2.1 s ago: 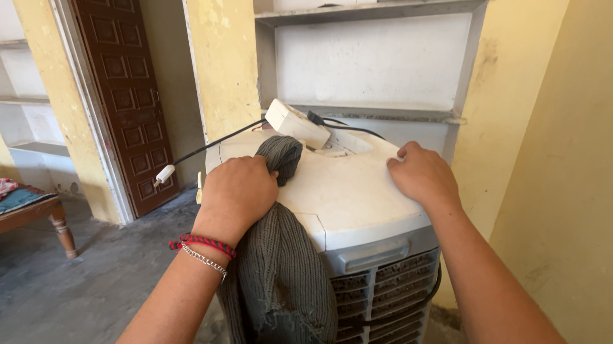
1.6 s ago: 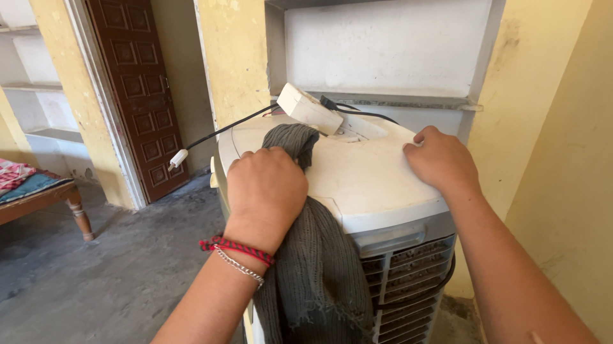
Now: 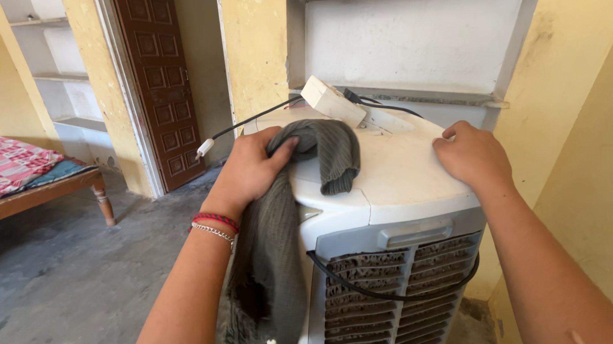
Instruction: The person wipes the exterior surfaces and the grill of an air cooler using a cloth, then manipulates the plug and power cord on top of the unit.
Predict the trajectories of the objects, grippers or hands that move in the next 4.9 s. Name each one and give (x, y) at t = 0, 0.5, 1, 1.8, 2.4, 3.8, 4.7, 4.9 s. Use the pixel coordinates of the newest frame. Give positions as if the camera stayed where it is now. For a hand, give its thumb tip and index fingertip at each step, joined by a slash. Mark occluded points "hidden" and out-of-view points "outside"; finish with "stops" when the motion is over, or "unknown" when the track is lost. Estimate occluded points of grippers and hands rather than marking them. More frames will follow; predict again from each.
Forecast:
dark grey knitted cloth: (276, 220) (327, 248) (415, 243) (437, 235) (434, 272) (463, 335) (429, 279) (406, 280)
left hand: (296, 140)/(288, 143) (339, 188)/(328, 167) (386, 290)/(404, 249) (475, 275)/(461, 248) (409, 301)/(416, 270) (436, 323)/(453, 293) (375, 183)/(362, 175) (373, 183)/(360, 175)
right hand: (440, 144)/(450, 137) (440, 144)/(449, 137) (444, 143)/(452, 136) (444, 142)/(452, 135) (446, 128)/(451, 131) (470, 313)/(473, 262) (421, 288)/(422, 249) (396, 297)/(399, 257)

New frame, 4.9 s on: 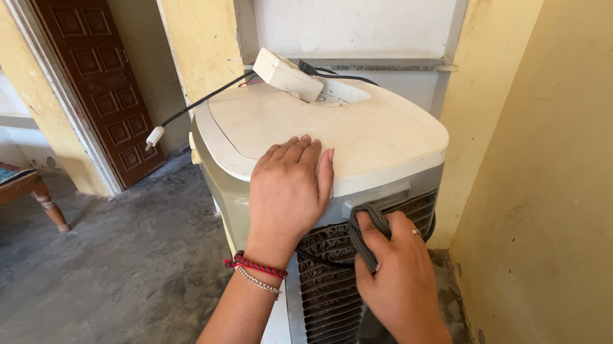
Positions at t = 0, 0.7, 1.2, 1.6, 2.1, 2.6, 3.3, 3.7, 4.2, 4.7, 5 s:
dark grey knitted cloth: (369, 239) (395, 281) (370, 277) (380, 282) (395, 285) (370, 287) (408, 229) (419, 294) (384, 288) (383, 220) (391, 181)
left hand: (329, 151)/(317, 144) (325, 153)/(317, 145) (322, 151)/(317, 144) (323, 156)/(317, 146) (325, 156)/(319, 147) (322, 156)/(318, 148) (321, 156)/(316, 149) (320, 155)/(317, 149) (318, 160)/(318, 150) (314, 148)/(312, 153) (331, 130)/(323, 134)
right hand: (361, 256)/(361, 218) (405, 243)/(381, 207) (363, 250)/(356, 210) (392, 251)/(374, 212) (396, 248)/(388, 206) (366, 254)/(368, 215) (402, 242)/(412, 201) (404, 241)/(402, 205) (387, 251)/(386, 208) (326, 136)/(339, 106) (349, 106)/(358, 98)

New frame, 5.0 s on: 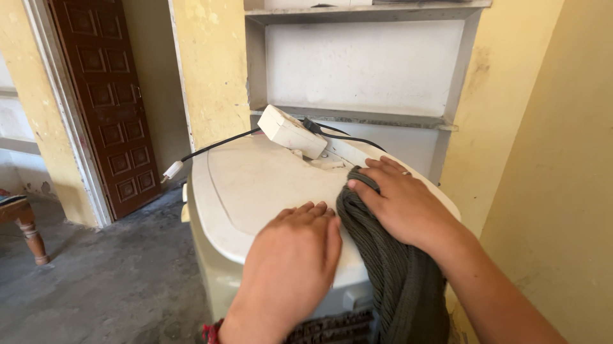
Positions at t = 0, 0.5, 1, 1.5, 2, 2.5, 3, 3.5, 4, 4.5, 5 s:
dark grey knitted cloth: (397, 268) (425, 252) (389, 243) (407, 252) (406, 243) (391, 226) (359, 214) (369, 209) (361, 216) (352, 208) (357, 210)
white socket box with plug and cord: (292, 132) (292, 132) (292, 132) (292, 132) (292, 132) (292, 132) (292, 132) (292, 132) (297, 134) (295, 144) (290, 136)
left hand: (337, 222)/(328, 220) (363, 226)/(341, 194) (357, 216)/(336, 189) (359, 191)/(343, 174) (355, 193)/(343, 175) (336, 189)/(308, 164) (336, 196)/(311, 171) (326, 184)/(301, 165) (295, 148)/(296, 128) (298, 165)/(291, 114) (297, 151)/(284, 107)
right hand: (355, 184)/(365, 173) (378, 159)/(394, 158) (363, 204)/(381, 179) (364, 186)/(376, 167) (352, 171)/(360, 153) (329, 184)/(324, 170) (303, 184)/(304, 179) (319, 190)/(316, 191) (321, 195)/(307, 194) (324, 173)/(323, 172) (324, 170)/(325, 170)

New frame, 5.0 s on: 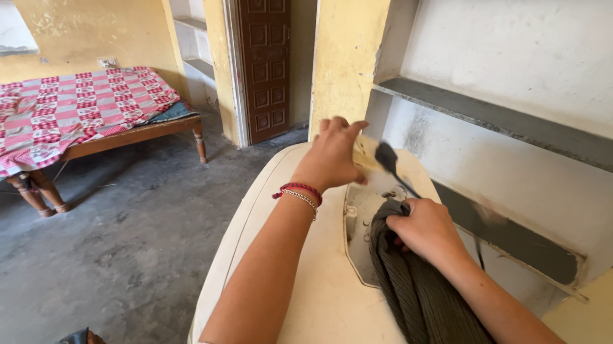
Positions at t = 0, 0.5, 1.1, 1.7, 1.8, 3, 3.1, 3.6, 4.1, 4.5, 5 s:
dark grey knitted cloth: (414, 287) (426, 280) (427, 272) (419, 272) (420, 274) (417, 273) (415, 270) (419, 280) (404, 293) (405, 289) (414, 287)
white socket box with plug and cord: (367, 158) (351, 144) (357, 151) (358, 153) (356, 154) (352, 152) (353, 152) (347, 153) (352, 142) (357, 150) (358, 150)
left hand: (363, 185)/(366, 123) (355, 165)/(333, 125) (361, 175)/(338, 131) (360, 174)/(335, 134) (361, 174)/(335, 134) (359, 172)/(333, 135) (360, 172)/(334, 135) (362, 171)/(336, 134) stops
right hand: (392, 218)/(398, 212) (377, 192)/(386, 184) (373, 217)/(356, 206) (371, 212)/(358, 190) (375, 213)/(357, 205) (374, 214)/(377, 211) (375, 211)/(378, 212) (377, 235)/(368, 229) (380, 261)/(378, 263) (388, 247)/(393, 246) (384, 233)/(377, 225)

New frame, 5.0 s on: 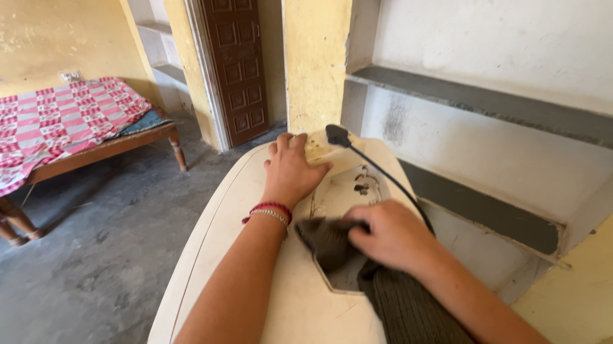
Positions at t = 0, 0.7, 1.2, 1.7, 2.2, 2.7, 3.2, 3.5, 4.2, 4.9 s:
dark grey knitted cloth: (393, 291) (401, 296) (401, 302) (389, 315) (438, 248) (431, 259) (461, 270) (446, 267) (446, 265) (461, 269)
white socket box with plug and cord: (324, 148) (326, 149) (332, 153) (343, 148) (328, 154) stops
left hand: (330, 167)/(303, 136) (331, 159)/(295, 130) (331, 138)/(313, 121) (342, 124)/(337, 120) (382, 169)/(367, 199) (378, 213)/(349, 230) (372, 210)/(354, 240) (372, 215)/(351, 242) (369, 213)/(352, 242) (375, 205)/(361, 235)
right hand: (356, 235)/(349, 226) (362, 278)/(362, 276) (353, 271)/(348, 273) (384, 275)/(401, 279) (379, 272)/(373, 269) (350, 273)/(371, 275) (369, 268)/(384, 277) (362, 281)/(387, 293) (360, 278)/(382, 292) (362, 277)/(388, 282)

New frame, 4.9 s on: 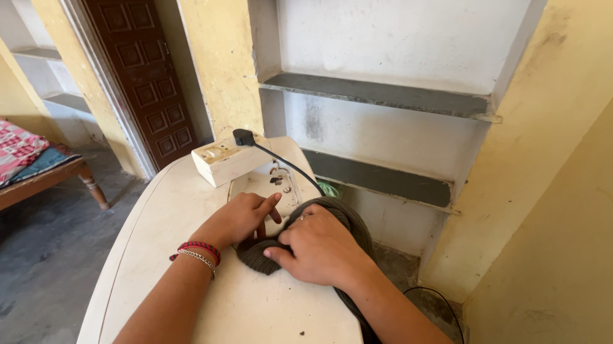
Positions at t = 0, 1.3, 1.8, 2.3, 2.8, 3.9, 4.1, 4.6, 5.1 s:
left hand: (277, 195)/(275, 224) (271, 184)/(261, 211) (268, 188)/(269, 214) (270, 187)/(270, 214) (270, 189)/(268, 216) (272, 191)/(270, 219) (271, 191)/(269, 219) (271, 195)/(269, 222) (301, 216)/(308, 199)
right hand: (269, 256)/(295, 256) (270, 209)/(288, 233) (264, 248)/(299, 259) (259, 248)/(303, 258) (275, 196)/(294, 225) (263, 243)/(302, 252) (274, 214)/(295, 237) (268, 245)/(295, 259) (365, 151)/(354, 187)

